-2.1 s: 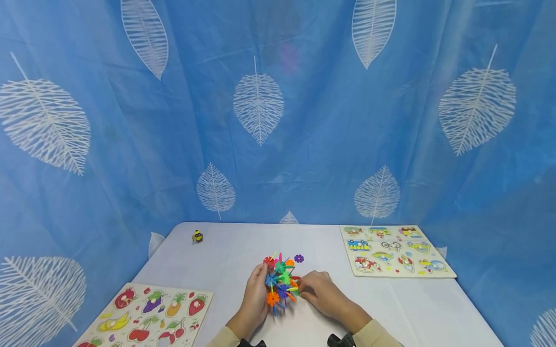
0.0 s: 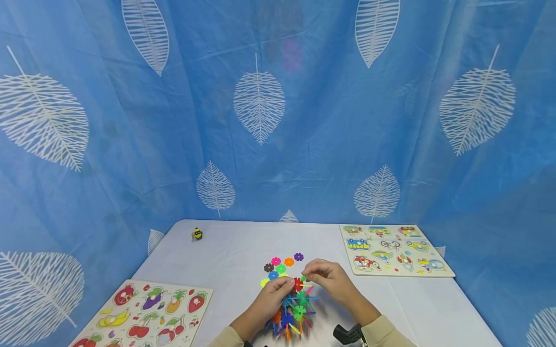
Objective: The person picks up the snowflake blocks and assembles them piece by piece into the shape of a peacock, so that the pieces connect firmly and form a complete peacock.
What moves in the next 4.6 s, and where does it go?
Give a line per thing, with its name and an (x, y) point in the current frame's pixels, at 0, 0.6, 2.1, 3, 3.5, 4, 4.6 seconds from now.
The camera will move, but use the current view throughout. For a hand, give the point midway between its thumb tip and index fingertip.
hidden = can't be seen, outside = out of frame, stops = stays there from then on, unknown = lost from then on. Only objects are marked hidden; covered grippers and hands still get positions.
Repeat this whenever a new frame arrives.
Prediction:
multicolored snowflake block assembly: (293, 310) (292, 310) (335, 286) stops
green snowflake block: (303, 278) (301, 280) (320, 259) stops
orange snowflake block: hidden hidden (269, 294) (269, 294) (269, 294) (269, 291) (270, 280)
orange snowflake block: hidden hidden (276, 285) (276, 285) (276, 285) (274, 285) (286, 290)
left hand: (298, 285) (299, 286) (326, 277) (280, 262) (270, 279) (269, 294) (274, 285)
right hand: (307, 277) (305, 279) (346, 259) (341, 261) (312, 272) (275, 293) (282, 292)

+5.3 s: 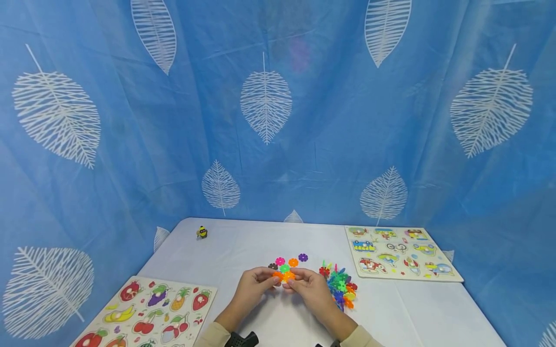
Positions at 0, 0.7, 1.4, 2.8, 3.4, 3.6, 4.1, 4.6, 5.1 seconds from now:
yellow snowflake block: hidden hidden hidden (289, 296) (292, 274) (292, 275) (291, 279) (290, 283) hidden
right hand: (291, 276) (291, 277) (291, 280) (287, 299) (296, 274) (297, 274) (293, 279) (293, 281) (294, 271)

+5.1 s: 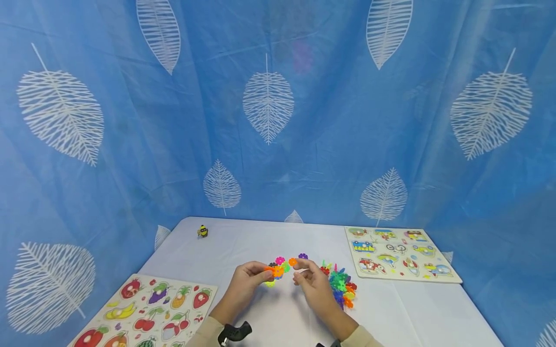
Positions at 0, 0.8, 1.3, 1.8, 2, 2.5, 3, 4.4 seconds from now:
yellow snowflake block: (270, 283) (275, 292) (276, 300) (284, 287) (288, 277) (286, 277) (286, 278) (282, 268)
right hand: (294, 270) (275, 301) (277, 305) (285, 290) (290, 280) (289, 281) (289, 283) (281, 290)

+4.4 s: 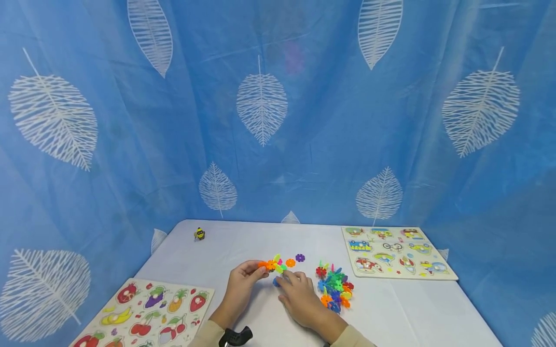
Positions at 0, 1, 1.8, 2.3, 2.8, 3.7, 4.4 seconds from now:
orange snowflake block: (262, 264) (263, 265) (277, 277) stops
orange snowflake block: (270, 266) (270, 270) (279, 284) (279, 284) (279, 286) (280, 284) (284, 286)
yellow snowflake block: (278, 269) (275, 278) (280, 292) (280, 291) (280, 293) (281, 294) (285, 295)
blue snowflake block: (277, 281) (290, 276) (284, 277) (284, 277) (284, 278) (283, 275) (287, 277)
left hand: (267, 266) (266, 266) (278, 279) (278, 278) (279, 279) (278, 278) (283, 280)
right hand: (278, 291) (292, 274) (287, 275) (287, 276) (287, 278) (353, 276) (350, 287)

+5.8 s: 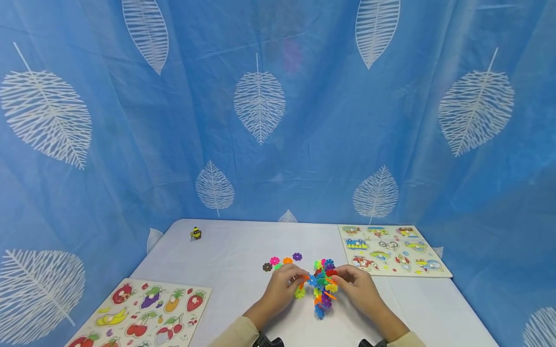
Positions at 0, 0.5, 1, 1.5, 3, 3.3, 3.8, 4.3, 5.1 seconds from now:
yellow snowflake block: (300, 293) (301, 291) (300, 290) (300, 290) (299, 290) (299, 290) (304, 292) (310, 285) hidden
left hand: (308, 280) (308, 279) (308, 278) (307, 277) (306, 278) (306, 278) (309, 278) (290, 266) (269, 264)
right hand: (334, 276) (332, 276) (331, 276) (330, 276) (330, 283) (329, 283) (334, 282) (346, 290) (352, 288)

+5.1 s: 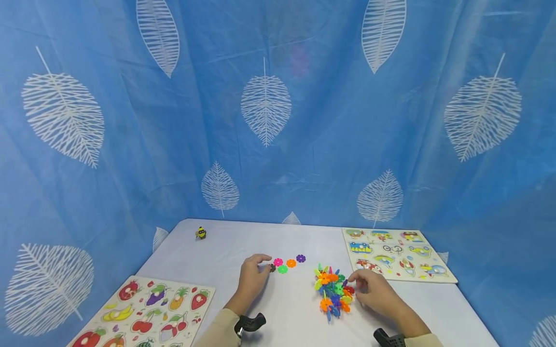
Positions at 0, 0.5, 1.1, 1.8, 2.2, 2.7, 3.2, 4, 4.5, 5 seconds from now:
brown snowflake block: (271, 268) (270, 268) (271, 269) (273, 269) (274, 269) (274, 277) (275, 278) (276, 279) (276, 280) (268, 265)
light green snowflake block: (282, 269) (282, 269) (282, 267) (280, 283) (278, 284) (282, 281) (283, 278) (283, 279) (283, 281) (274, 267)
left hand: (272, 264) (274, 269) (272, 269) (278, 271) (278, 269) (277, 278) (276, 280) (278, 282) (279, 284) (270, 268)
right hand: (355, 291) (314, 272) (278, 278) (278, 285) (277, 285) (284, 281) (285, 279) (284, 282) (283, 283) (285, 273)

